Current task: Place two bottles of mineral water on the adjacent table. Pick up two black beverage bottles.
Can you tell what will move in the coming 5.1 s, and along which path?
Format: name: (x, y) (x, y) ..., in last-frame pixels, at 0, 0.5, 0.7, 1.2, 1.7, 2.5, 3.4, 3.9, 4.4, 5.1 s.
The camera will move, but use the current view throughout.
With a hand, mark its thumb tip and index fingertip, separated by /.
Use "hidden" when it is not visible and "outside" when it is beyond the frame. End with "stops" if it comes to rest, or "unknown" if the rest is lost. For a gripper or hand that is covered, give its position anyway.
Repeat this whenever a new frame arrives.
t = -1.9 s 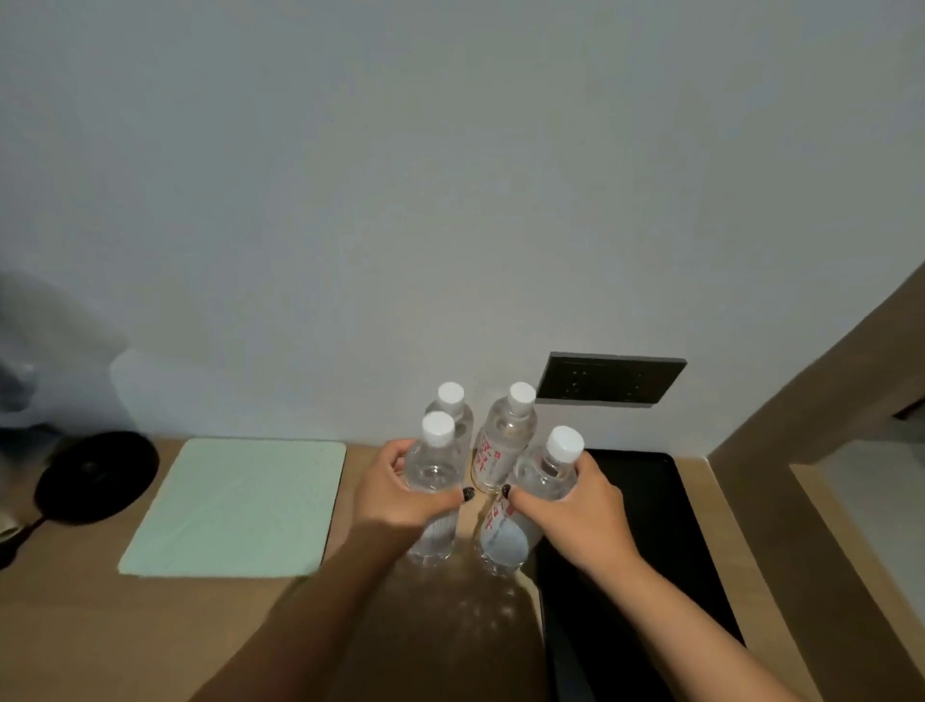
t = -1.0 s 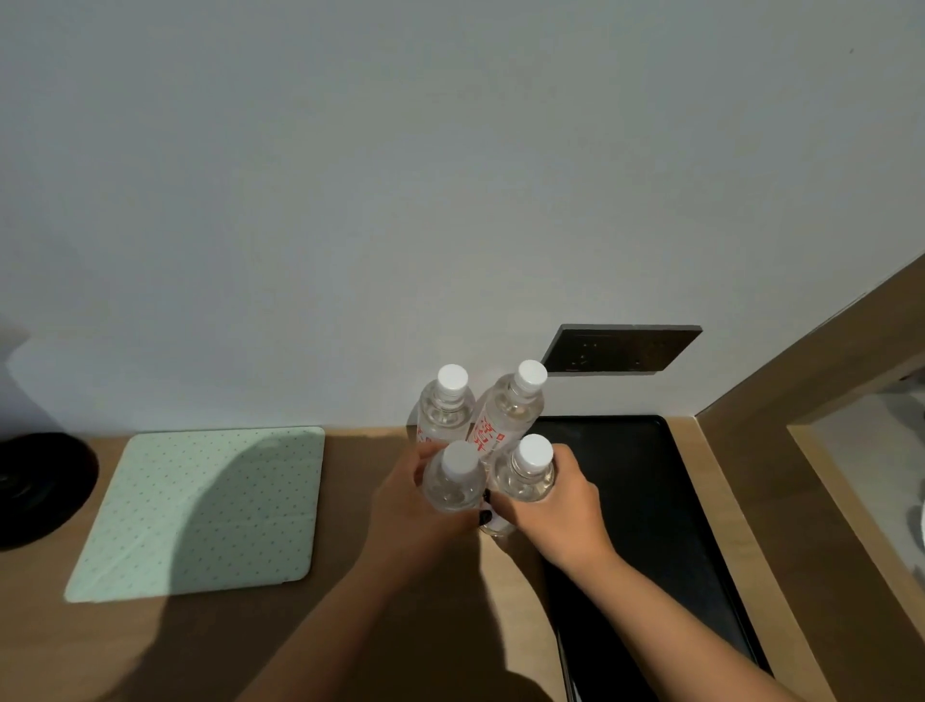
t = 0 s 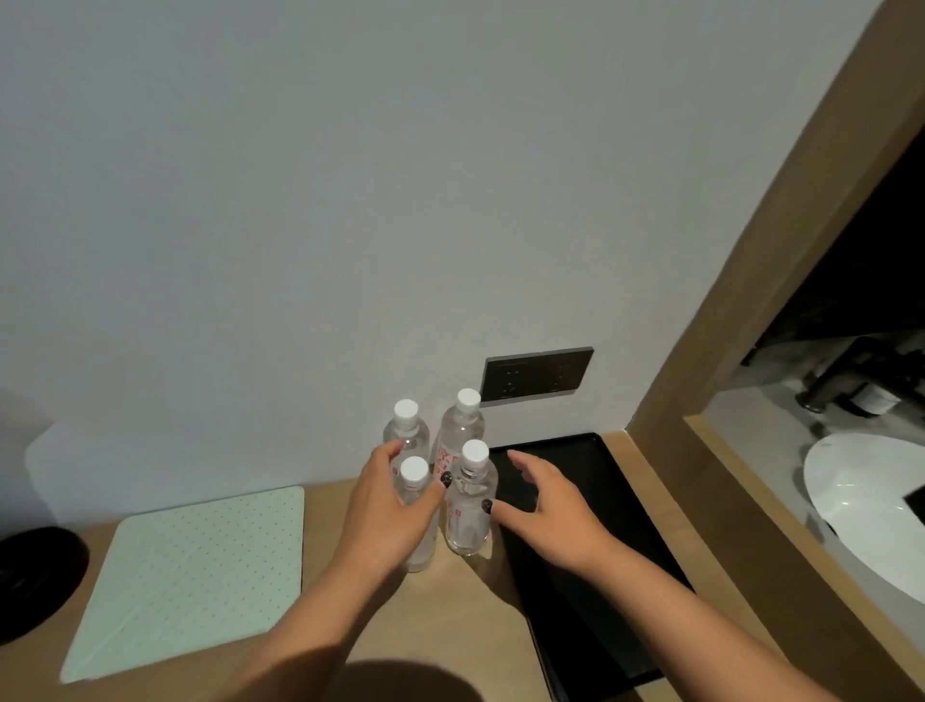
left hand: (446, 485)/(407, 438) (583, 468)/(553, 407) (688, 525)/(652, 456) outside unknown
right hand: (485, 502)/(507, 441) (656, 528)/(664, 466) (763, 588)/(776, 517) outside unknown

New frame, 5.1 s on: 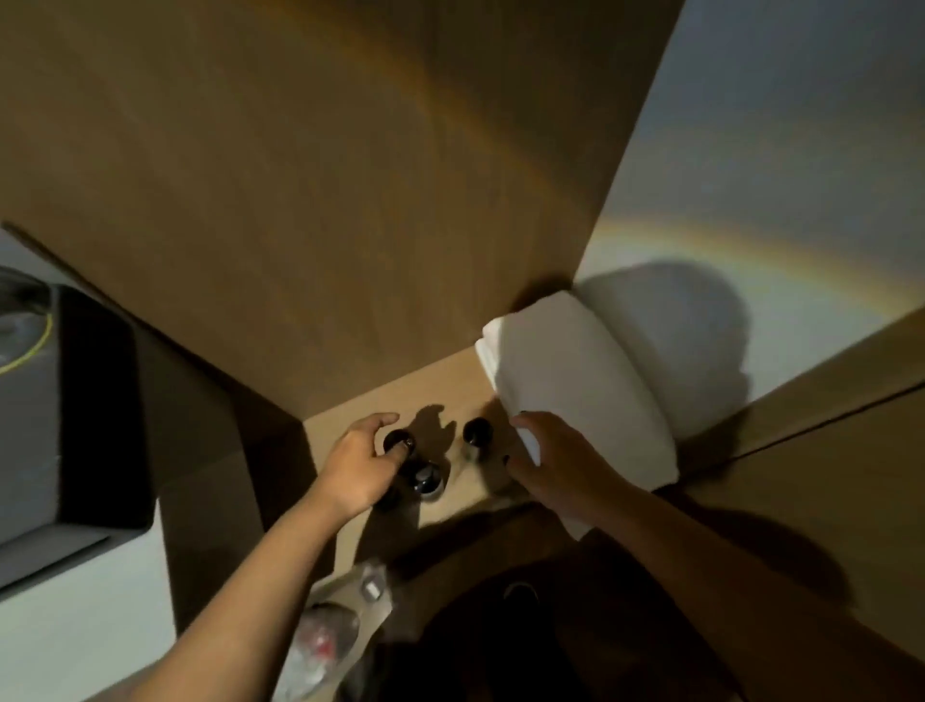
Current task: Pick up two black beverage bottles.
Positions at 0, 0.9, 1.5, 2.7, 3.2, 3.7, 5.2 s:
black PH8.0 beverage bottle: (425, 479) (425, 479) (431, 486) (456, 484) (451, 454) (461, 403) (233, 554)
black PH8.0 beverage bottle: (387, 496) (387, 496) (387, 496) (366, 490) (352, 479) (324, 423) outside
left hand: (405, 441)/(400, 412) (430, 485)/(419, 454) (419, 471)/(416, 455) (378, 485)/(353, 488) (348, 471)/(338, 469) (283, 410)/(314, 387) outside
right hand: (506, 449)/(504, 413) (465, 494)/(464, 476) (437, 514)/(443, 465) (427, 487)/(436, 478) (413, 454)/(423, 446) (449, 351)/(414, 370) (130, 539)/(133, 585)

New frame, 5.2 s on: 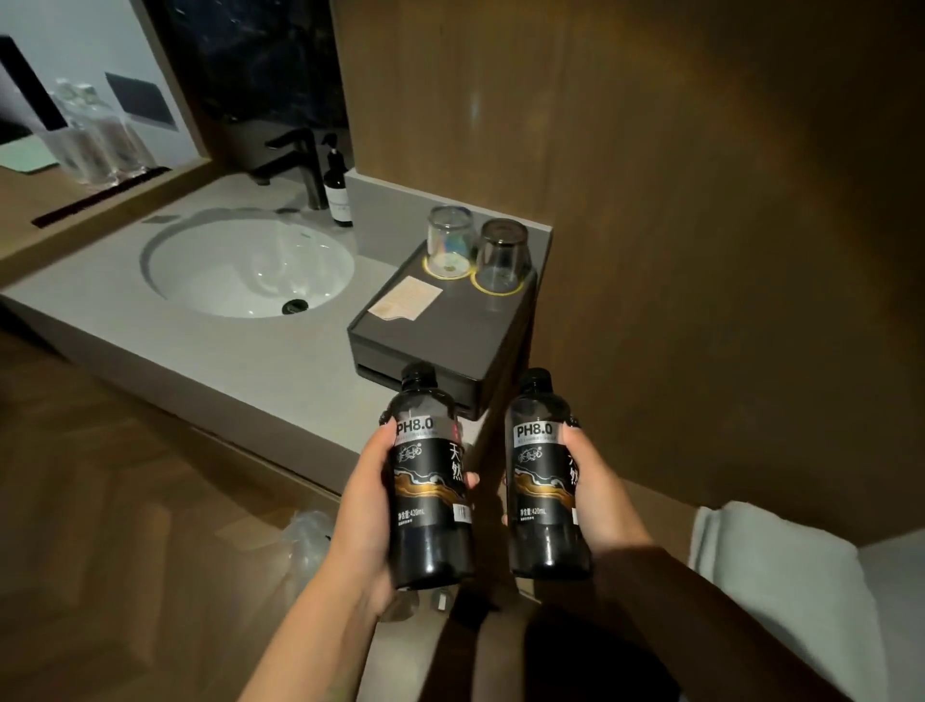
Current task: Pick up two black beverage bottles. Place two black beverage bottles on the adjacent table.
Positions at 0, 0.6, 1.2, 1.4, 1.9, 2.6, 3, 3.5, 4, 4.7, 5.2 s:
black PH8.0 beverage bottle: (543, 478) (154, 405) (75, 296) (51, 261) outside outside outside outside outside outside outside
black PH8.0 beverage bottle: (426, 481) (87, 433) (9, 330) outside outside outside outside outside outside outside outside
left hand: (408, 420)/(465, 439) (68, 373)/(126, 385) outside/(21, 292) outside/(2, 273) outside outside outside outside outside (9, 146)/(16, 129) outside/(18, 119)
right hand: (555, 425)/(517, 445) (233, 374)/(214, 395) (129, 281)/(110, 311) (95, 247)/(79, 278) (10, 217)/outside outside outside outside outside/(8, 119) (27, 158)/(58, 154) (20, 157)/(54, 151)

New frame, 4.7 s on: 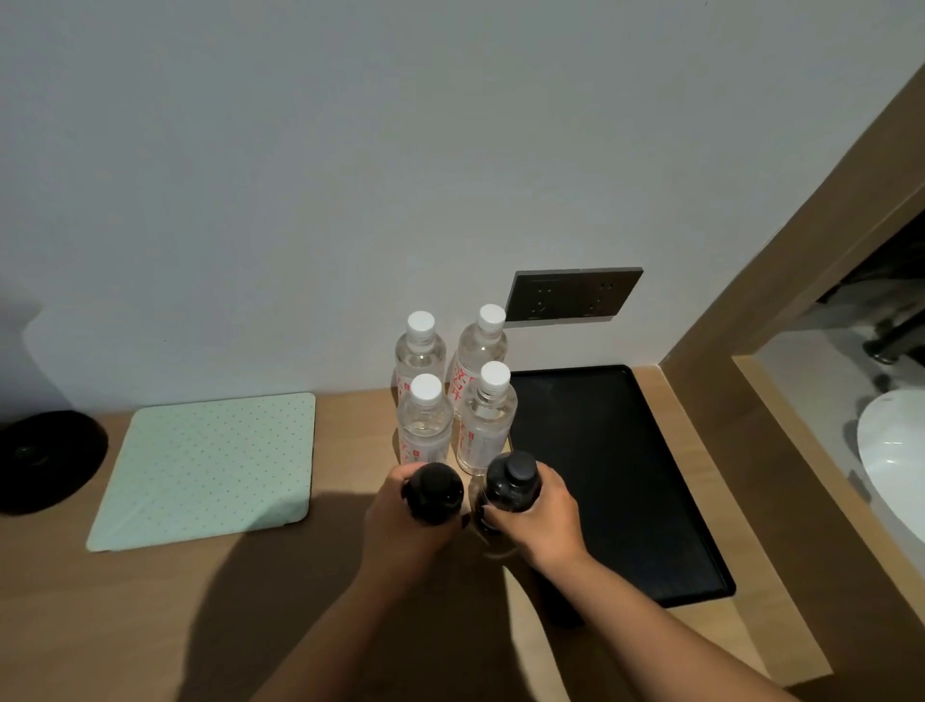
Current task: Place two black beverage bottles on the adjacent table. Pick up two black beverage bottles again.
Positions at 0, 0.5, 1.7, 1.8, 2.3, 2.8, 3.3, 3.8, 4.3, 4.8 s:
black PH8.0 beverage bottle: (507, 496) (510, 504) outside outside hidden hidden hidden hidden hidden hidden
black PH8.0 beverage bottle: (434, 499) (436, 496) outside hidden hidden hidden hidden hidden hidden hidden
left hand: (466, 517)/(437, 472) (471, 509)/(439, 451) outside outside outside outside outside outside outside outside
right hand: (483, 513)/(509, 467) (487, 522)/(511, 467) outside outside unknown

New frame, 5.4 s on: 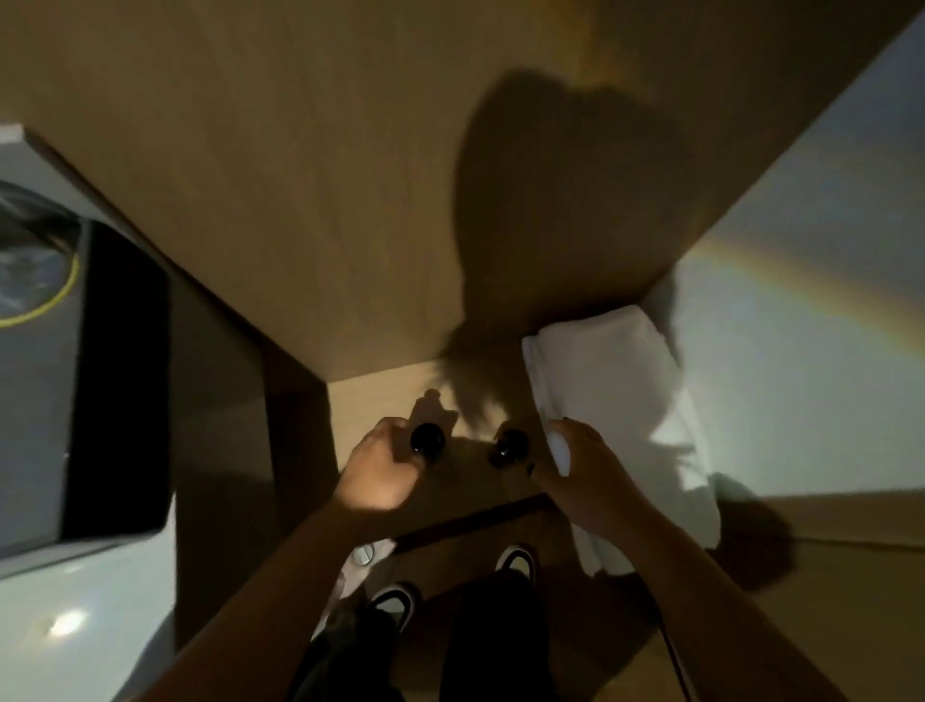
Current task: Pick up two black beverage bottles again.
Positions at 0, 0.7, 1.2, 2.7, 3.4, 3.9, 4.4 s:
black PH8.0 beverage bottle: (428, 441) (427, 443) (414, 438) (424, 478) (412, 437) (358, 441) (328, 569)
black PH8.0 beverage bottle: (509, 449) (509, 449) (509, 449) (514, 447) (509, 367) (514, 311) (495, 432)
left hand: (417, 453)/(408, 421) (440, 446)/(422, 417) (393, 418)/(390, 412) (399, 434)/(440, 439) (364, 391)/(416, 383) (252, 360)/(382, 356) (134, 516)/(370, 510)
right hand: (532, 460)/(546, 415) (478, 451)/(474, 421) (451, 476)/(467, 433) (504, 445)/(517, 426) (536, 343)/(561, 305) (621, 226)/(580, 218) (505, 363)/(463, 397)

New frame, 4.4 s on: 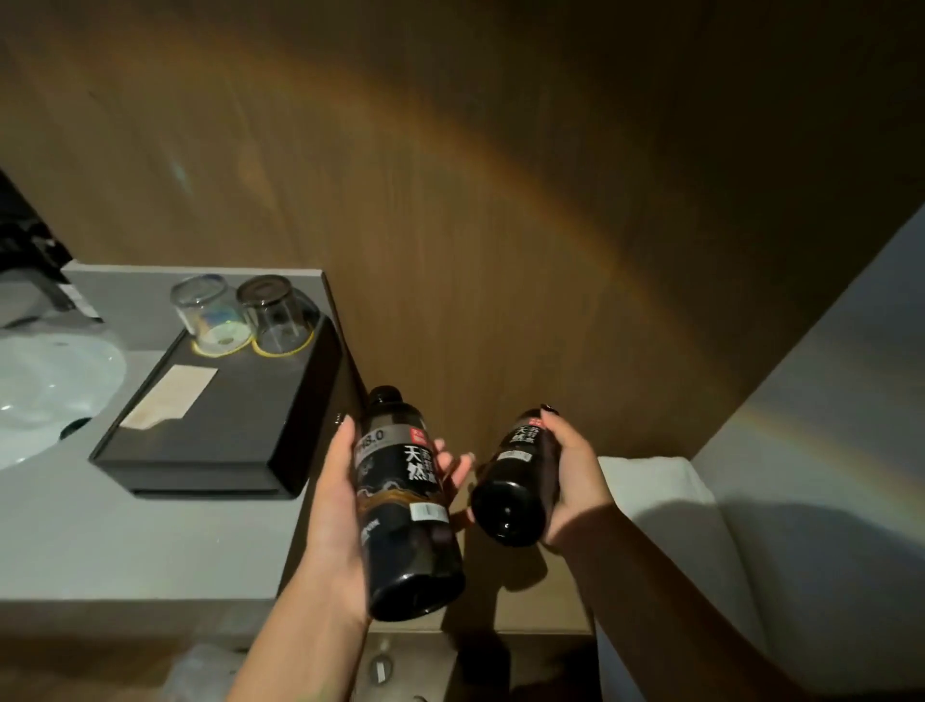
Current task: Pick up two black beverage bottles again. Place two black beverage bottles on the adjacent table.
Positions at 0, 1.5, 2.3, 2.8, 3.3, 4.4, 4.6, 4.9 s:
black PH8.0 beverage bottle: (405, 507) outside outside outside outside outside outside outside
black PH8.0 beverage bottle: (520, 478) outside outside outside outside outside outside outside
left hand: (363, 407)/(445, 443) outside outside outside outside outside outside outside
right hand: (526, 408)/(502, 437) outside outside outside outside outside outside outside

